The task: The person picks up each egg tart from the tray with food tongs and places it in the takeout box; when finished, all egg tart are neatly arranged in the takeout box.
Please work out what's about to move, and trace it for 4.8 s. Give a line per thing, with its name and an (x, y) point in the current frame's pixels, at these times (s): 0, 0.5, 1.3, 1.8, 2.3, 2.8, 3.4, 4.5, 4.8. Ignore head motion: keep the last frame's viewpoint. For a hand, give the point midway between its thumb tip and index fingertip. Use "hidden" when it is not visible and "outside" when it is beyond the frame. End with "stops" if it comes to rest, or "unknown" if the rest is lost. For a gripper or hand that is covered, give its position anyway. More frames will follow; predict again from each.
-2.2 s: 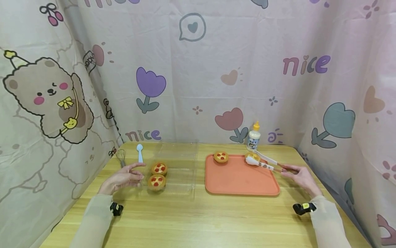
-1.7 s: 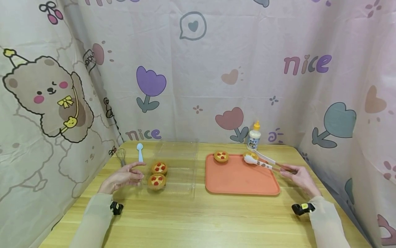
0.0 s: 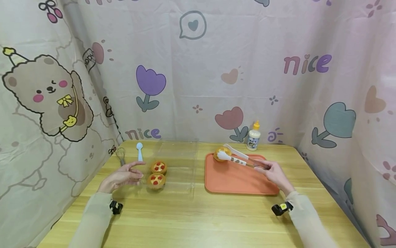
food tongs with white tips: (241, 158) (228, 159) (214, 159) (205, 159) (198, 162) (193, 164) stops
egg tart with yellow topping: (223, 154) (209, 154) (195, 156) (186, 158) (180, 161) (177, 166) stops
right hand: (251, 165) (237, 165) (222, 165) (213, 164) (206, 165) (202, 166) (198, 165) (202, 163) (201, 163)

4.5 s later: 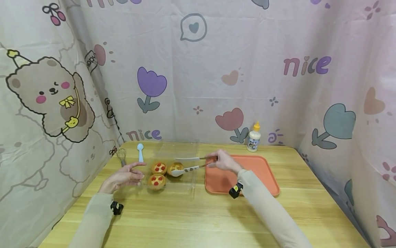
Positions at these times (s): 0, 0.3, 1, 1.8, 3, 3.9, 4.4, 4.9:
food tongs with white tips: (194, 164) (194, 164) (201, 161) (219, 158) (238, 155) (237, 158) stops
right hand: (202, 164) (202, 164) (208, 162) (227, 160) (247, 159) stops

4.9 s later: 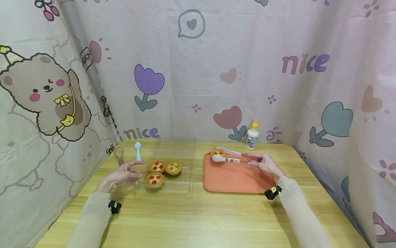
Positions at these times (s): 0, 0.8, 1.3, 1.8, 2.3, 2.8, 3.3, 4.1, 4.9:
food tongs with white tips: (236, 157) (227, 157) (221, 158) (211, 160) (202, 165) (199, 168) (199, 167) (201, 167) (206, 162)
egg tart with red topping: (217, 156) (207, 154) (200, 157) (190, 161) (181, 169) (179, 175) (180, 179) stops
right hand: (244, 161) (236, 160) (231, 161) (222, 163) (212, 166) (207, 167) (207, 164) (208, 163) (214, 162)

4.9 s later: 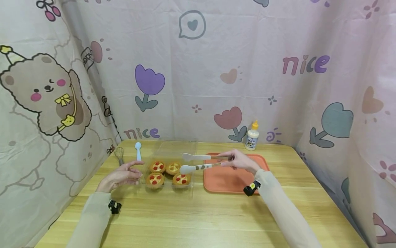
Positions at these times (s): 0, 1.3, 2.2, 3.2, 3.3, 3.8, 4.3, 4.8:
food tongs with white tips: (206, 163) (238, 155) (266, 159) (280, 163) (279, 163) (280, 164) (280, 167) (279, 168)
right hand: (214, 163) (247, 163) (276, 169) (287, 174) (287, 175) (287, 177) (284, 180) (283, 179)

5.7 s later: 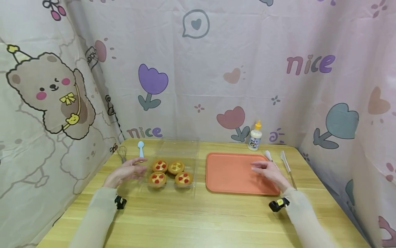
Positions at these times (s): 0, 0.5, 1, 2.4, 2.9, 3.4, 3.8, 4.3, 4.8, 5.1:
left hand: (140, 165) (142, 161) (143, 153) (147, 150) (146, 151) (141, 156) (140, 159) (138, 170) (136, 177) (136, 181)
right hand: (249, 167) (225, 165) (199, 159) (194, 151) (192, 153) (193, 157) (192, 158) (192, 166) (191, 180) (191, 181)

